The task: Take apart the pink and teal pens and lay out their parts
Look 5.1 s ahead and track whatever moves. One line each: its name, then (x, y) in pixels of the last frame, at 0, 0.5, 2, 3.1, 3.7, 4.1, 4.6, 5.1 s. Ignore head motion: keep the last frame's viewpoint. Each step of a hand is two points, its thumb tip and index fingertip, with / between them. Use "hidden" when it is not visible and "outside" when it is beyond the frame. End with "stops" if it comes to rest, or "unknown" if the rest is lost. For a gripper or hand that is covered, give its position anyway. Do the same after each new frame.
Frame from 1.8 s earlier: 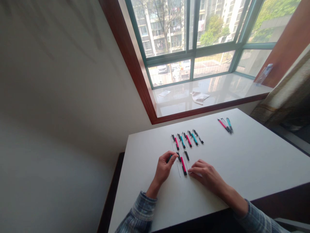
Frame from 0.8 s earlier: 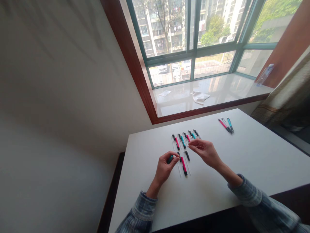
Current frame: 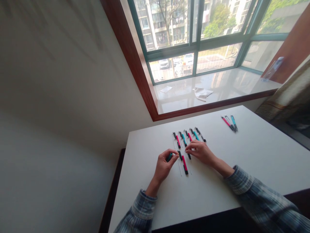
teal pen barrel: (170, 157) (169, 156) (183, 156) (202, 161) (199, 161) (201, 160) (198, 162) (195, 163)
right hand: (185, 151)/(186, 152) (186, 152)/(186, 152) (188, 160)/(187, 156) (203, 168)/(206, 168) (201, 168)/(198, 166) (203, 164)/(201, 162) (203, 165)/(197, 161) (199, 167)/(192, 163)

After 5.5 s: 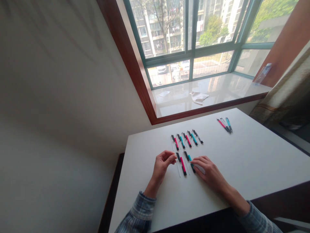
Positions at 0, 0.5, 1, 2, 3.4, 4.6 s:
left hand: (176, 155)/(175, 157) (176, 155)/(175, 157) (175, 155)/(174, 156) (174, 152)/(173, 152) stops
right hand: (196, 167)/(189, 163) (196, 167)/(189, 163) (190, 146)/(185, 148) (183, 136)/(181, 135) (183, 152)/(182, 155) (194, 145)/(191, 143)

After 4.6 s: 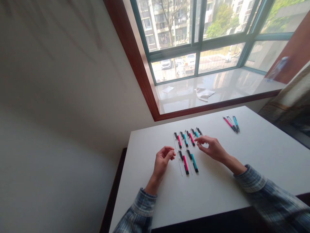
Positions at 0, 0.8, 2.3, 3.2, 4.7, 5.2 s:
pink pen barrel: (230, 124) (230, 124) (230, 124) (230, 124) (174, 153) (176, 150)
right hand: (198, 144)/(195, 142) (200, 143)/(197, 143) (189, 157)/(187, 158) (209, 134)/(207, 132) (182, 153)/(174, 151) (188, 145)/(188, 144)

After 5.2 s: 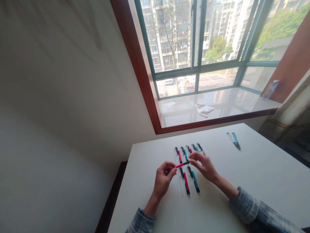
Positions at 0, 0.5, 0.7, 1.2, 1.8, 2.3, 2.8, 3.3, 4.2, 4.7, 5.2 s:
pink pen barrel: (179, 166) (179, 166) (180, 166) (181, 166) (180, 166) (180, 167) (174, 165) (174, 165) (175, 165) (181, 171) (181, 173)
black pen grip section: (186, 163) (186, 163) (186, 163) (187, 164) (186, 163) (184, 163) (178, 160) (178, 160) (179, 160) (186, 168) hidden
small metal pen tip: hidden hidden (192, 161) (191, 161) (190, 161) (189, 160) (200, 161) (195, 165) (195, 164) hidden hidden
left hand: (177, 168)/(176, 168) (179, 169)/(178, 169) (180, 168)/(179, 169) (181, 169)/(180, 170) (180, 168)/(181, 168) (179, 169)/(182, 173) (173, 165)/(179, 170) unknown
right hand: (190, 161)/(190, 160) (191, 160)/(193, 165) (195, 156)/(198, 168) (191, 160)/(198, 169) (190, 163)/(189, 163) (191, 161)/(188, 160) (200, 163)/(199, 162) (198, 167)/(195, 169) (197, 164)/(193, 164) (185, 167)/(195, 173) (184, 167)/(190, 172)

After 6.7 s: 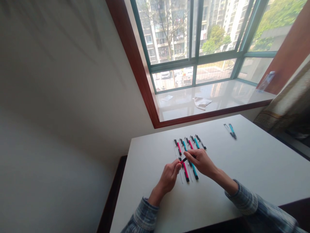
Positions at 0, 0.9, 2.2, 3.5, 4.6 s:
black pen grip section: (185, 159) (183, 157) (181, 157) hidden (196, 158)
left hand: (181, 163)/(179, 172) (180, 162)/(179, 172) (179, 160)/(183, 172) (179, 161)/(184, 167) (177, 160)/(183, 167)
right hand: (184, 153)/(194, 162) (185, 157)/(181, 149) (184, 155)/(181, 143) (201, 160)/(200, 161) (199, 163)/(191, 147)

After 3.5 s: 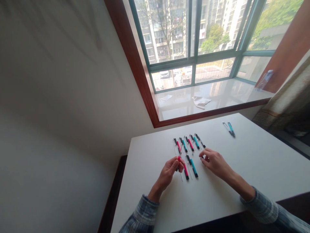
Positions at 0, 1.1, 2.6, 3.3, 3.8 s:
thin ink refill: (180, 152) (179, 151) (179, 151) (185, 156) (189, 153)
right hand: (200, 158)/(199, 160) (199, 162)/(191, 145) (199, 163)/(191, 148) (184, 159)/(182, 158) (192, 149)/(191, 152)

